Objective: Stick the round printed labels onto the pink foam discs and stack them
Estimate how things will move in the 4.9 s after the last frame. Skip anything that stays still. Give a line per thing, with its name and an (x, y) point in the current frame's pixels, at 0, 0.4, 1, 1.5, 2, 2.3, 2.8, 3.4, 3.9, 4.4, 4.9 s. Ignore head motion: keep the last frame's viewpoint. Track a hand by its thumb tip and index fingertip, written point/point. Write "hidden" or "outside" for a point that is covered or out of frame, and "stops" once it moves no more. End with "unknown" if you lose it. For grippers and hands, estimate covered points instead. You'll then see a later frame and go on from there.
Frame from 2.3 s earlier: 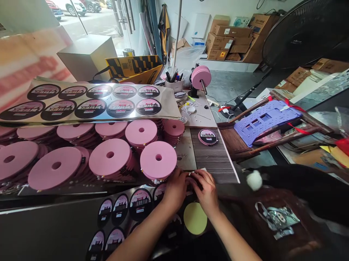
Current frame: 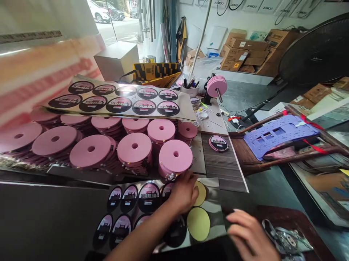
glossy sheet of round labels: (158, 215) (160, 226) stops
stack of pink foam discs: (176, 159) (176, 159) (186, 162) (195, 162) stops
round black and pink label: hidden (201, 160) (216, 158) (229, 156) (219, 147) (197, 214) (189, 232) (188, 232) (189, 230) (188, 229) (187, 225)
pink foam disc: (176, 155) (176, 155) (187, 157) (195, 156) (197, 158) (191, 208) (187, 224) stops
round black and pink label: (168, 192) (173, 201) stops
round black and pink label: (142, 224) (140, 233) (140, 233) (140, 233) (140, 233) (140, 233) hidden hidden hidden hidden hidden
left hand: (197, 191)/(203, 182) (167, 188)/(155, 170) (175, 178)/(174, 159) (179, 178)/(171, 154) (204, 174)/(189, 143) (183, 216)/(178, 181) (178, 244)/(182, 196) (179, 256)/(184, 198) (181, 251)/(182, 196) stops
right hand: (233, 228)/(228, 228) (205, 158)/(202, 155) (203, 163)/(200, 160) (228, 161)/(228, 159) (227, 150)/(226, 146) (214, 197)/(215, 191) (199, 213)/(202, 210) (197, 213)/(201, 211) (198, 213)/(200, 209) (197, 212)/(199, 207) (197, 209)/(198, 199)

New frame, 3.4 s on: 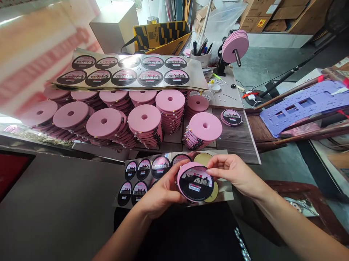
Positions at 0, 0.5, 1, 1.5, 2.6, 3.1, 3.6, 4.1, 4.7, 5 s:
round black and pink label: (196, 183) (197, 183) (196, 183) (195, 180) (232, 138) stops
pink foam disc: (195, 182) (195, 181) (194, 181) (195, 180) (232, 139) stops
round black and pink label: (181, 161) (181, 161) (181, 161) (181, 161) (184, 163) (188, 166) stops
left hand: (188, 203)/(192, 162) (190, 200)/(190, 161) (190, 199)/(190, 162) (192, 199)/(190, 161) (178, 154)/(180, 152) (191, 157)/(191, 163) (189, 156)/(187, 164) (188, 156)/(185, 163) stops
right hand: (205, 172)/(208, 172) (205, 172)/(208, 171) (205, 172)/(207, 169) (204, 170)/(206, 164) (230, 142)/(230, 139) (193, 164)/(191, 160) (197, 167)/(190, 162) (195, 167)/(192, 162) (195, 166)/(193, 163) (192, 166)/(190, 159)

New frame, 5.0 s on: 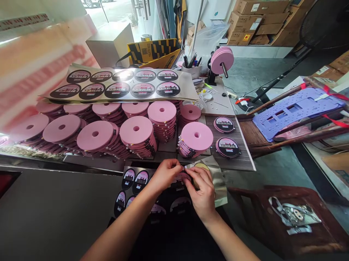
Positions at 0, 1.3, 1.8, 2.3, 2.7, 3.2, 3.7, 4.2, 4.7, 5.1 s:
glossy sheet of round labels: (169, 191) (167, 190) (166, 189) (167, 191) (168, 191) (168, 191) (161, 193) stops
round black and pink label: (181, 178) (179, 176) (178, 177) (181, 180) (184, 176) (187, 175) (221, 145) (210, 128) (191, 170) (192, 173)
pink foam disc: (197, 136) (197, 136) (197, 136) (197, 136) (197, 136) (197, 136) (197, 136) (201, 142) (189, 170) (190, 171)
round black and pink label: (181, 207) (178, 207) (177, 208) (179, 207) (181, 206) (183, 206) (171, 203) (171, 203) hidden hidden
round black and pink label: (157, 213) (153, 214) (153, 214) (152, 214) (154, 214) (154, 213) (148, 209) (142, 206) stops
left hand: (183, 166)/(179, 172) (180, 169)/(184, 165) (181, 167)/(183, 165) (188, 172)/(186, 165) (186, 173)/(191, 166) (183, 165)/(188, 164) (180, 156)/(174, 140) (187, 146)/(186, 127) (181, 188)/(178, 153) (184, 194)/(178, 154)
right hand: (187, 177)/(185, 170) (185, 175)/(182, 177) (188, 179)/(180, 176) (190, 182)/(189, 175) (189, 179)/(189, 178) (192, 183)/(187, 185) (234, 146)/(237, 142) (219, 132)/(223, 128) (206, 167)/(208, 163) (206, 170)/(209, 166)

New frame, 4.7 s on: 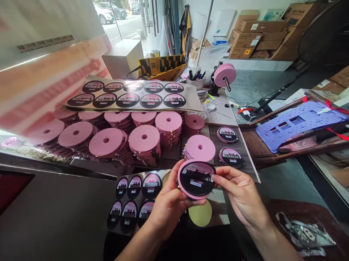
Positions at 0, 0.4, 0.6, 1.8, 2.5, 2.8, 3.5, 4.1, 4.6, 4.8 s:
glossy sheet of round labels: (166, 202) (166, 202) (166, 202) (166, 202) (166, 202) (167, 197) (172, 205) (172, 203) (176, 201) (176, 198)
round black and pink label: (197, 179) (198, 182) (198, 183) (197, 180) (200, 184) (247, 150) (236, 153) stops
pink foam disc: (196, 179) (196, 180) (196, 180) (196, 180) (199, 184) (246, 152) (235, 155) stops
round black and pink label: hidden hidden hidden hidden hidden (180, 208) (197, 215) (195, 219) (207, 213) (206, 210)
round black and pink label: (146, 213) (146, 213) (146, 213) (146, 213) (146, 213) (154, 211) (168, 207) (146, 205) (183, 217) (184, 215)
left hand: (188, 197)/(184, 161) (191, 203)/(184, 162) (193, 201)/(185, 162) (195, 196)/(183, 164) (194, 186)/(185, 165) (178, 203)/(186, 187) (200, 210)/(206, 190) (197, 215)/(203, 193) (208, 207)/(213, 189) (210, 209)/(214, 192)
right hand: (213, 177)/(214, 173) (213, 180)/(215, 176) (213, 180)/(216, 177) (212, 180)/(214, 178) (216, 176)/(210, 168) (256, 149)/(256, 147) (241, 165)/(238, 163) (202, 210)/(208, 191) (212, 205)/(213, 191) (213, 206)/(213, 197)

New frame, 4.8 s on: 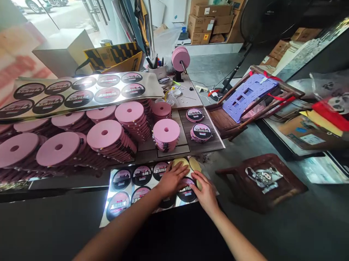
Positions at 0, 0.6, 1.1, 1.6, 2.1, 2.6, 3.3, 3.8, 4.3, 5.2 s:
round black and pink label: (187, 189) (185, 188) (186, 187) (186, 189) (192, 172) (169, 131) (173, 169) (179, 177) (182, 184) (178, 188)
pink foam disc: (166, 130) (166, 130) (166, 130) (166, 130) (166, 130) (164, 135) (178, 180) (175, 189) (174, 186) (176, 186)
round black and pink label: (167, 201) hidden hidden hidden (165, 202) (157, 192) hidden hidden hidden hidden
left hand: (189, 187)/(191, 172) (187, 182)/(188, 175) (187, 181)/(189, 175) (187, 181)/(189, 175) (184, 176)/(188, 171) (153, 136)/(154, 126) (175, 178)/(172, 159) (169, 189)/(170, 167) (170, 193)/(170, 170) (172, 204)/(171, 169)
right hand: (192, 184)/(191, 176) (190, 177)/(186, 179) (190, 177)/(187, 178) (190, 177)/(186, 181) (200, 155)/(200, 156) (174, 126)/(178, 125) (179, 158)/(181, 154) (185, 169)/(187, 167) (187, 172)/(189, 170) (184, 175)/(187, 173)

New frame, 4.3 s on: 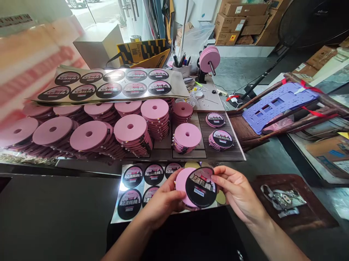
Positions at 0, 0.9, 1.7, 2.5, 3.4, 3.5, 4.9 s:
glossy sheet of round labels: (166, 188) (166, 188) (166, 188) (166, 188) (169, 185) (169, 186) (178, 192)
round black and pink label: (201, 187) (197, 190) (195, 189) (193, 181) (225, 134) stops
pink foam disc: (191, 187) (195, 188) (194, 187) (193, 181) (224, 136) stops
round black and pink label: hidden hidden hidden hidden (179, 197) (179, 198) (196, 195)
left hand: (189, 194)/(187, 170) (191, 207)/(191, 170) (193, 204)/(189, 168) (194, 183)/(188, 165) (189, 194)/(197, 172) (192, 200)/(198, 172) (196, 181)/(204, 179)
right hand: (210, 177)/(211, 174) (207, 179)/(208, 177) (206, 178)/(207, 177) (202, 177)/(203, 163) (220, 159)/(219, 151) (206, 178)/(205, 167) (205, 193)/(199, 196)

